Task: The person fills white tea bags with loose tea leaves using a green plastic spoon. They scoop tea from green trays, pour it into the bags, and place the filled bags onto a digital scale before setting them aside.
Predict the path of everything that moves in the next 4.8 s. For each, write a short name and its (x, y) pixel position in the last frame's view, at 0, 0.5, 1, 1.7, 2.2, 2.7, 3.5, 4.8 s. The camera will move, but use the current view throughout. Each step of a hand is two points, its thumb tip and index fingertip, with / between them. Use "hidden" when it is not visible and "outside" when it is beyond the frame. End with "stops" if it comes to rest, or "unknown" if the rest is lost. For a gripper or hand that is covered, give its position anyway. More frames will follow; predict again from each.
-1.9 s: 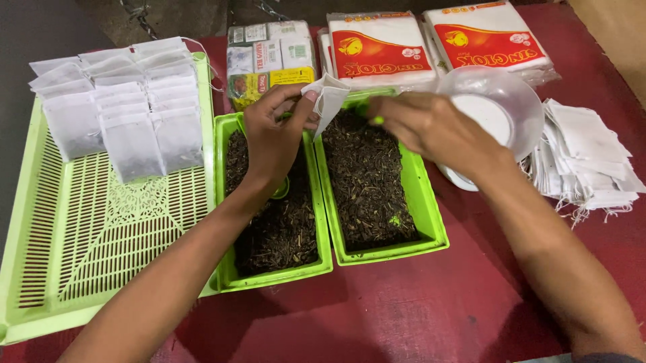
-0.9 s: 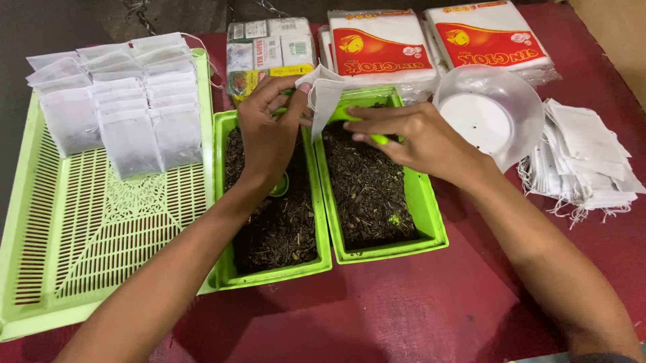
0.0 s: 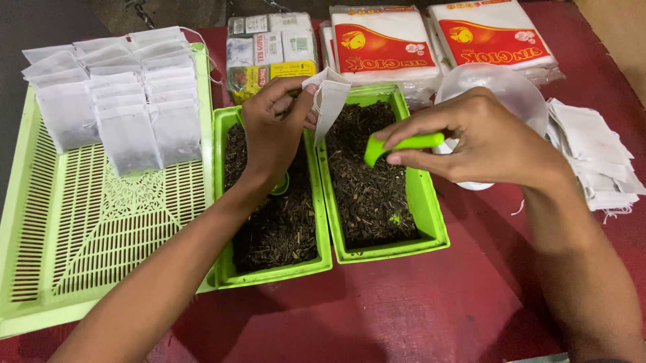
white drawstring tea bag: (330, 101) (333, 105) (341, 105) (340, 106) (340, 110) (339, 110) (342, 112) (341, 105)
green plastic spoon: (394, 144) (384, 145) (401, 98) (384, 136) (376, 136) (379, 128) (379, 121) (402, 111)
left hand: (314, 90)/(318, 83) (318, 92)/(321, 88) (328, 98)/(324, 84) (321, 93)/(324, 82) (321, 92)/(325, 81) (321, 92)/(324, 83) (322, 96)/(326, 89) (329, 97)/(326, 93)
right hand: (392, 168)/(379, 147) (394, 155)/(381, 150) (421, 101)/(408, 91) (386, 124)/(399, 124) (376, 121)/(386, 112) (383, 119)/(389, 107) (386, 110)/(386, 97) (402, 93)/(407, 88)

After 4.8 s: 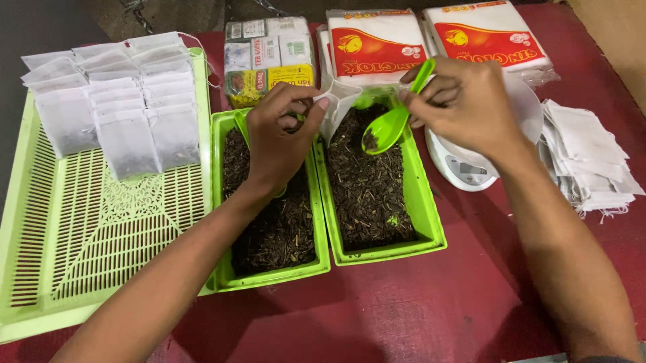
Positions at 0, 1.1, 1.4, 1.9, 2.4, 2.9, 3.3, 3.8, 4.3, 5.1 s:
white drawstring tea bag: (337, 108) (359, 144) (354, 129) (338, 108) (341, 112) stops
green plastic spoon: (398, 114) (405, 88) (406, 75) (415, 122) (380, 151) (372, 130) (377, 142) (389, 142) (374, 179) (364, 199)
left hand: (325, 100)/(322, 97) (354, 126)/(355, 120) (341, 112)/(340, 105) (322, 96)/(324, 90) (324, 100)/(326, 95) (321, 97)/(325, 88) (323, 97)/(325, 89) (324, 98)/(326, 96) (325, 101)/(326, 96) (323, 98)/(325, 90)
right hand: (398, 96)/(403, 91) (414, 76)/(420, 67) (416, 84)/(416, 71) (426, 106)/(422, 105) (379, 133)/(380, 115) (375, 124)/(368, 109) (378, 138)/(365, 131) (393, 139)/(387, 132) (371, 172)/(372, 173) (369, 192)/(354, 187)

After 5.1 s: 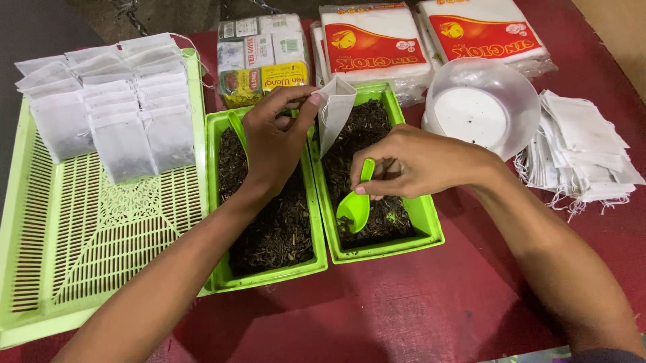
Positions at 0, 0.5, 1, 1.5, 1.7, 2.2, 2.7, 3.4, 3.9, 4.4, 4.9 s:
white drawstring tea bag: (335, 111) (343, 114) (350, 124) (349, 127) (347, 117) (337, 111) (337, 113) (338, 116) (337, 117) (338, 118) (344, 118)
green plastic spoon: (359, 197) (370, 176) (429, 66) (401, 76) (412, 60) (409, 146) (416, 145) (405, 126) (383, 128) (378, 124) (417, 93)
left hand: (315, 95)/(317, 87) (327, 104)/(329, 93) (335, 110)/(336, 103) (336, 112)/(335, 103) (331, 107)/(331, 97) (321, 98)/(323, 93) (321, 99)/(323, 93) (322, 100)/(325, 96) (323, 102)/(326, 98) (320, 99)/(324, 89) (336, 111)/(334, 103)
right hand: (364, 189)/(348, 184) (377, 166)/(359, 161) (446, 53)/(457, 41) (407, 83)/(418, 71) (415, 66)/(425, 53) (403, 135)/(421, 124) (412, 133)/(423, 123) (408, 117)/(410, 109) (390, 121)/(387, 115) (386, 115)/(384, 107) (425, 76)/(433, 71)

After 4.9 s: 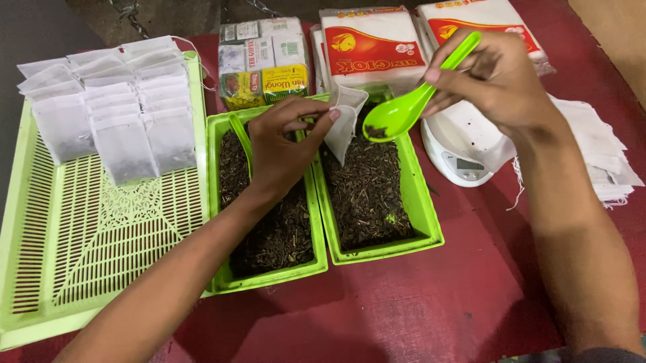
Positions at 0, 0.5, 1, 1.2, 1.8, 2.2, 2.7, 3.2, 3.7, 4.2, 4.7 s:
white drawstring tea bag: (343, 121) (351, 134) (347, 122) (344, 116) (341, 113) (337, 115) (331, 107) (314, 91) (302, 86) (307, 87) (308, 87)
green plastic spoon: (416, 97) (407, 74) (403, 69) (410, 62) (388, 92) (379, 104) (387, 98) (368, 127) (343, 137) (352, 150) (343, 142)
left hand: (335, 114)/(333, 106) (342, 119)/(340, 111) (332, 112)/(333, 103) (327, 107)/(325, 101) (328, 107)/(325, 99) (323, 105)/(317, 100) (314, 94)/(314, 83) (293, 81)/(294, 69) (277, 77)/(280, 70) (284, 80)/(286, 71) (284, 78)/(287, 72)
right hand: (423, 80)/(431, 74) (414, 70)/(433, 58) (409, 77)/(425, 65) (417, 62)/(434, 50) (391, 98)/(395, 86) (389, 112)/(389, 103) (401, 106)/(399, 100) (377, 141)/(368, 133) (381, 148)/(344, 148) (404, 154)/(359, 158) (363, 149)/(351, 153)

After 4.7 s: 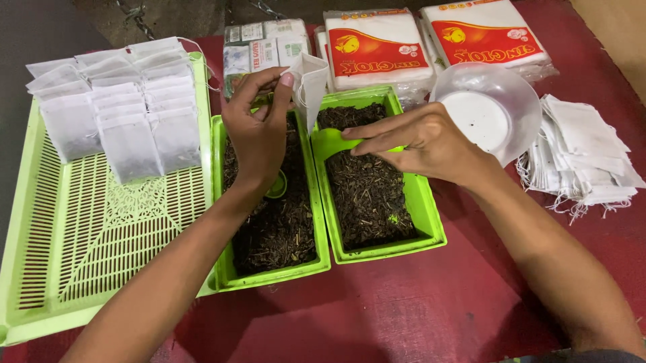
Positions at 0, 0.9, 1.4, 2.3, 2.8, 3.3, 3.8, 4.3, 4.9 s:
white drawstring tea bag: (311, 88) (308, 88) (309, 88) (316, 93) (317, 96) (318, 97) (318, 99) (319, 99) (333, 115)
green plastic spoon: (345, 142) (355, 129) (377, 128) (368, 132) (392, 200) (365, 144) (365, 118) (361, 122) (396, 137)
left hand: (288, 78)/(291, 73) (285, 78)/(287, 72) (285, 78)/(288, 72) (292, 82)/(296, 79) (294, 83)/(297, 74) (295, 82)/(299, 76) (297, 85)/(299, 78) (296, 86)/(300, 83) (317, 100)/(320, 98)
right hand: (365, 149)/(354, 153) (370, 139)/(361, 136) (394, 136)/(378, 132) (378, 123)/(371, 121) (394, 189)/(370, 181) (374, 141)/(366, 129) (380, 114)/(375, 104) (376, 111)/(373, 109) (405, 120)/(400, 121)

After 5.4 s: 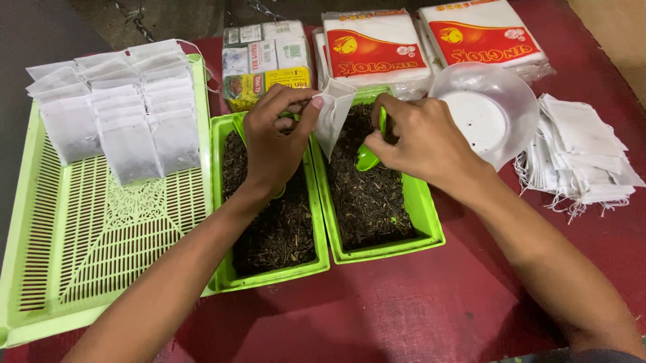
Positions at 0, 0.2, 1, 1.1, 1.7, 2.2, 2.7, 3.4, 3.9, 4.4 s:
white drawstring tea bag: (333, 115) (334, 115) (342, 127) (347, 130) (338, 119) (335, 118) (332, 115) (328, 109) (330, 111) (330, 114)
green plastic spoon: (373, 146) (375, 142) (424, 75) (416, 73) (406, 80) (384, 212) (365, 182) (390, 143) (392, 169) (379, 145)
left hand: (316, 97)/(319, 91) (315, 97)/(320, 90) (337, 114)/(337, 106) (339, 115)/(339, 106) (324, 104)/(323, 93) (321, 102)/(320, 93) (316, 95)/(316, 85) (314, 97)/(311, 85) (312, 91)/(314, 80) (315, 95)/(316, 85)
right hand: (379, 134)/(375, 117) (379, 136)/(376, 124) (443, 53)/(452, 48) (434, 55)/(439, 54) (426, 73)/(424, 69) (373, 201)/(383, 198) (361, 170)/(356, 154) (389, 117)/(402, 129) (387, 155)/(375, 135) (368, 146)/(364, 119)

